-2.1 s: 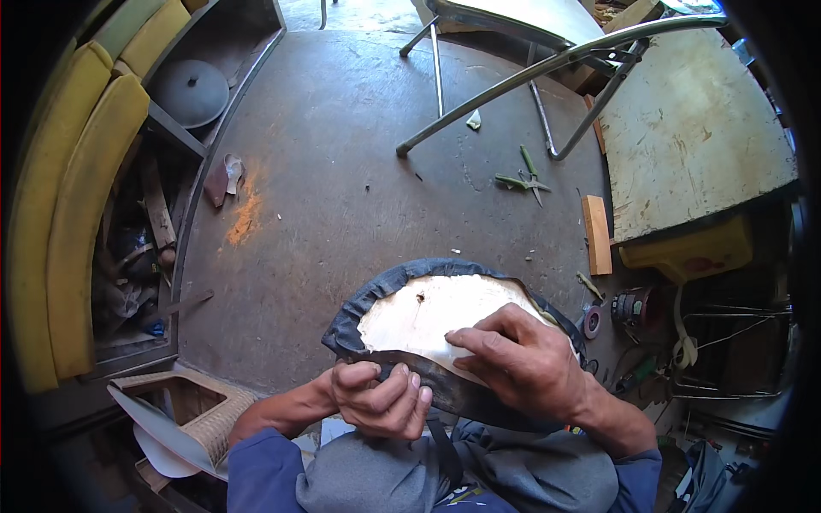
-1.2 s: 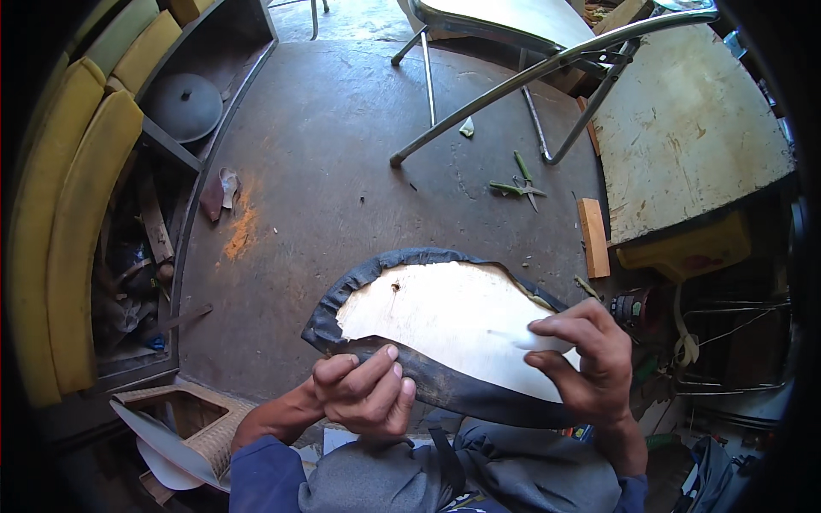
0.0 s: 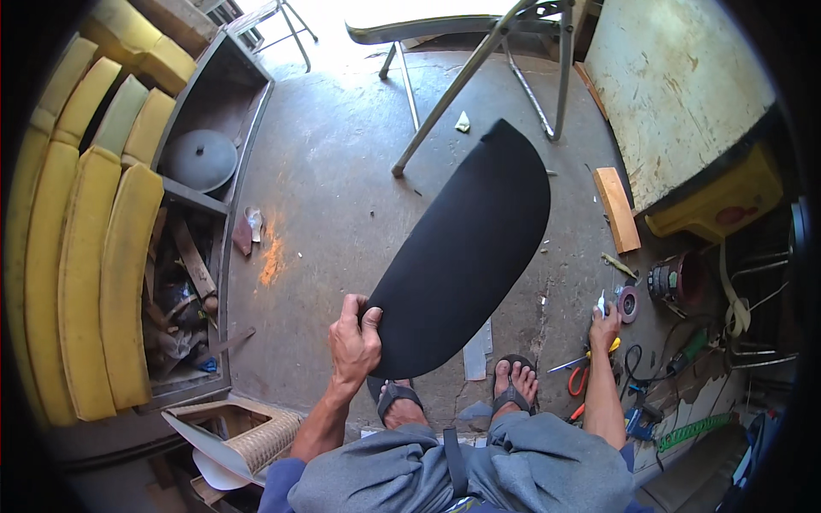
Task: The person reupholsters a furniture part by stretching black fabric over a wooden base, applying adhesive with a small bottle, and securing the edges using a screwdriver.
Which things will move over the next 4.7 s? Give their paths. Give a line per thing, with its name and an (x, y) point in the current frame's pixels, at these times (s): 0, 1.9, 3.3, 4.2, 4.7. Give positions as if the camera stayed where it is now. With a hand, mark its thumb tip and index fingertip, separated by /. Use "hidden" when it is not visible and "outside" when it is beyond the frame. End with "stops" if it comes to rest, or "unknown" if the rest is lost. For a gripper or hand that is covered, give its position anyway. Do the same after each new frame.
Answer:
wooden backrest panel covered in black fabric: (459, 254) (459, 260) (446, 327) (427, 338) (445, 356)
left hand: (374, 306)/(367, 308) (416, 325)/(421, 325) (400, 244)/(403, 249) (454, 269)/(464, 277) (405, 272)/(426, 255)
right hand: (596, 309)/(609, 302) (485, 316)/(479, 308) (466, 330)/(458, 315) (470, 345)/(447, 328) (485, 349)/(471, 329)

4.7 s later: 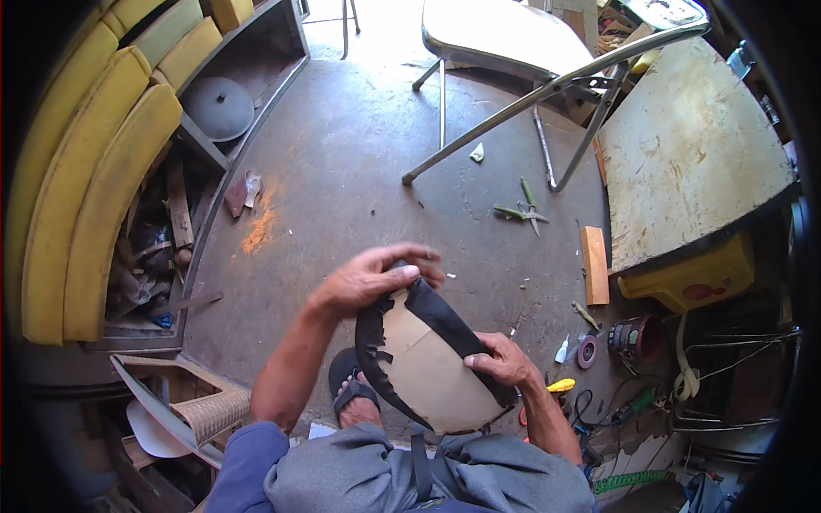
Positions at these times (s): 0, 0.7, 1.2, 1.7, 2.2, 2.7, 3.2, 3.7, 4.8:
wooden backrest panel covered in black fabric: (430, 359) (432, 388) (429, 390) (431, 393) (441, 381) (433, 361) stops
left hand: (419, 270)/(435, 261) (420, 316)/(425, 319) (422, 352)/(420, 328) (421, 360)/(429, 342) (415, 334)/(416, 317) (424, 310)/(412, 306) (424, 313)/(418, 308) (428, 317)/(421, 301) (419, 292)/(440, 296)
right hand: (465, 361)/(452, 341) (436, 343)/(438, 335) (431, 349)/(436, 342) (433, 360)/(434, 352) (452, 338)/(452, 335) (444, 331)/(446, 326) (444, 313)/(431, 305) (445, 315)/(444, 301) (449, 317)/(447, 302)

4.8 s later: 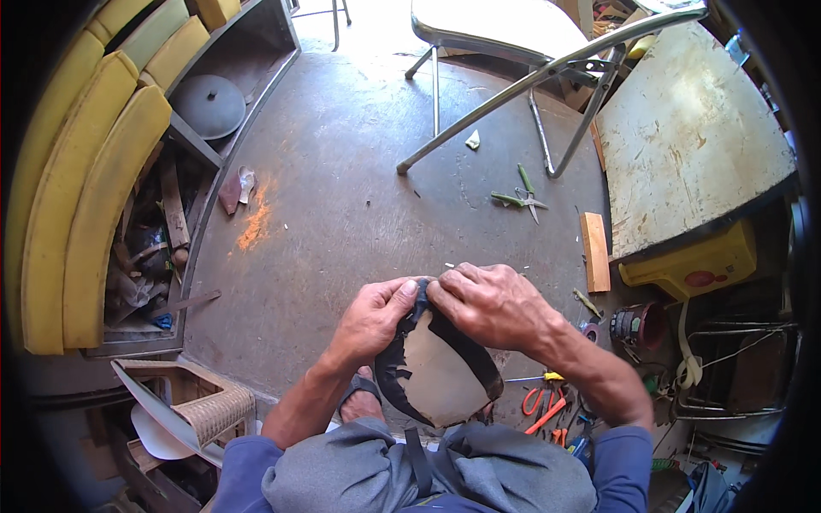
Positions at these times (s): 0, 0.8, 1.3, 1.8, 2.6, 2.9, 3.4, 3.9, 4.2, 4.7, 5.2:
wooden backrest panel covered in black fabric: (434, 359) (436, 367) (441, 370) (440, 368) (435, 378) (434, 375) (437, 377) stops
left hand: (415, 282)/(437, 286) (409, 296)/(428, 298) (417, 303)/(434, 300) (426, 319)/(422, 285) (420, 319)/(415, 307) (416, 313)/(409, 307) (417, 311)/(412, 312) (422, 315)/(417, 316) (421, 319)/(418, 321) (422, 321)/(421, 325) (423, 324)/(421, 328)
right hand: (447, 308)/(445, 292) (460, 268)/(472, 263) (438, 313)/(439, 301) (435, 334)/(439, 303) (421, 343)/(434, 316) (423, 336)/(431, 328) (430, 332)/(440, 325) (429, 333)/(436, 329) (436, 335)/(442, 332) (434, 340)/(434, 330) (436, 349)/(435, 338)

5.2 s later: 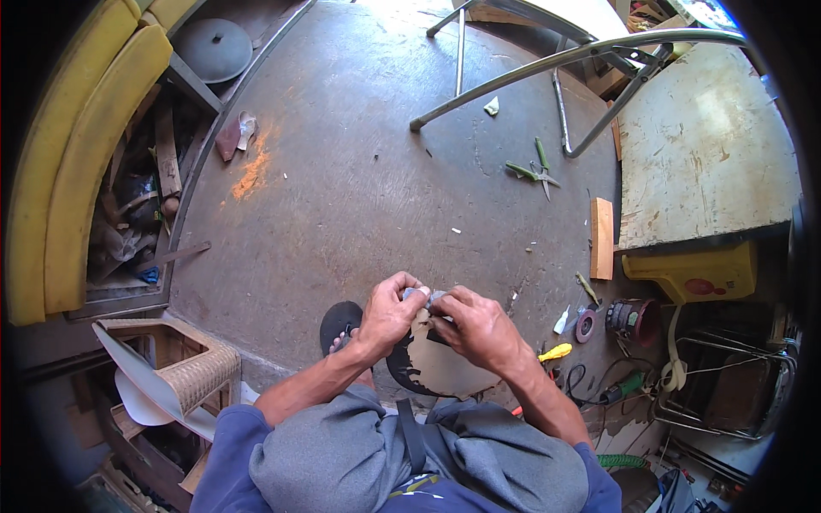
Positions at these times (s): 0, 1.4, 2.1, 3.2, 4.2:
wooden backrest panel covered in black fabric: (439, 357) (444, 361) (393, 337) (412, 348) (428, 349)
left hand: (426, 291)/(423, 295) (438, 296)/(432, 299) (345, 225)/(334, 230) (363, 276)/(377, 268) (406, 266)/(406, 256)
right hand: (439, 320)/(440, 309) (447, 324)/(455, 320) (524, 360)/(525, 358) (618, 349)/(623, 346) (424, 289)/(432, 282)

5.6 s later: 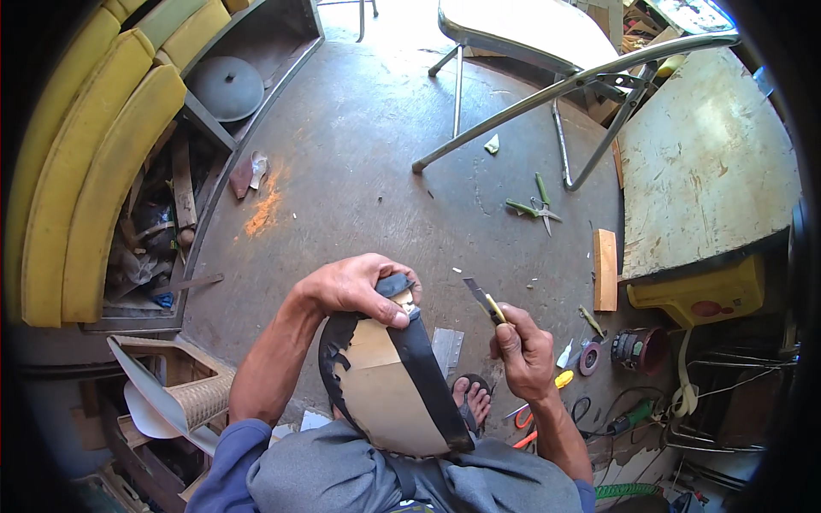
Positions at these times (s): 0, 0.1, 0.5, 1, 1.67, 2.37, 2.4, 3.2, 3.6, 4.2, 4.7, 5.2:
yellow utility knife: (488, 304) (487, 319) (444, 316) (439, 322) (434, 320) (432, 318) (434, 319) (436, 318) (439, 321) (463, 331) (452, 314) (461, 302)
left hand: (407, 327)/(412, 303) (409, 328)/(412, 305) (414, 336)/(415, 309) (416, 341)/(405, 321) (408, 326)/(387, 318) (409, 344)/(393, 326) (408, 345)/(393, 326) (405, 329)/(390, 320) (403, 326)/(385, 316) (413, 340)/(399, 322) (414, 306)/(418, 292) (417, 302)/(421, 304)
right hand: (498, 329)/(493, 309) (486, 332)/(485, 309) (464, 326)/(454, 304) (463, 329)/(451, 308) (447, 335)/(443, 311) (456, 321)/(444, 304) (457, 321)/(445, 305) (448, 329)/(439, 305) (446, 332)/(437, 309) (462, 334)/(459, 315) (427, 323)/(439, 315) (434, 317)/(429, 323)

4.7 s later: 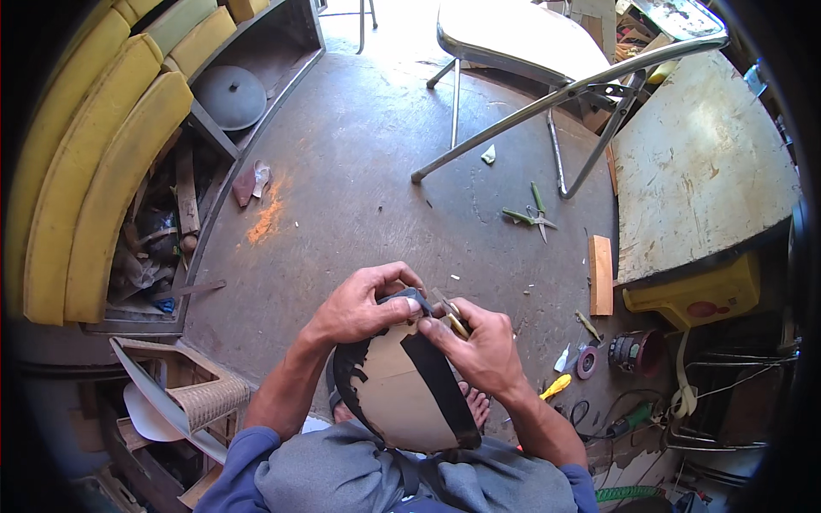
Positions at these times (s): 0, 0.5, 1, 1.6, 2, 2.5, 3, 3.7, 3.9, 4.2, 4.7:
wooden backrest panel covered in black fabric: (403, 377) (400, 381) (404, 384) (402, 378) (401, 377) (402, 372) (416, 374) (422, 374) (426, 369) (411, 337) (439, 349)
yellow utility knife: (452, 315) (458, 305) (430, 319) (479, 308) (466, 310) (464, 328) (459, 327) (456, 329) (463, 327) (451, 337) (567, 337)
left hand: (415, 308)/(418, 296) (418, 305)/(422, 307) (423, 297)/(415, 307) (413, 289)/(411, 293) (416, 286)/(413, 295) (407, 295)/(408, 269) (423, 305)/(424, 283) (402, 293)/(410, 286) (406, 292)/(400, 279) (418, 290)/(403, 267) (442, 281)/(443, 265)
right hand: (427, 324)/(439, 317) (434, 319)/(429, 325) (432, 325)/(442, 313) (443, 316)/(445, 312) (436, 311)/(445, 314) (423, 340)/(420, 327) (423, 329)/(424, 318) (421, 330)/(427, 309) (426, 324)/(431, 296) (412, 338)/(416, 296) (503, 289)/(492, 273)

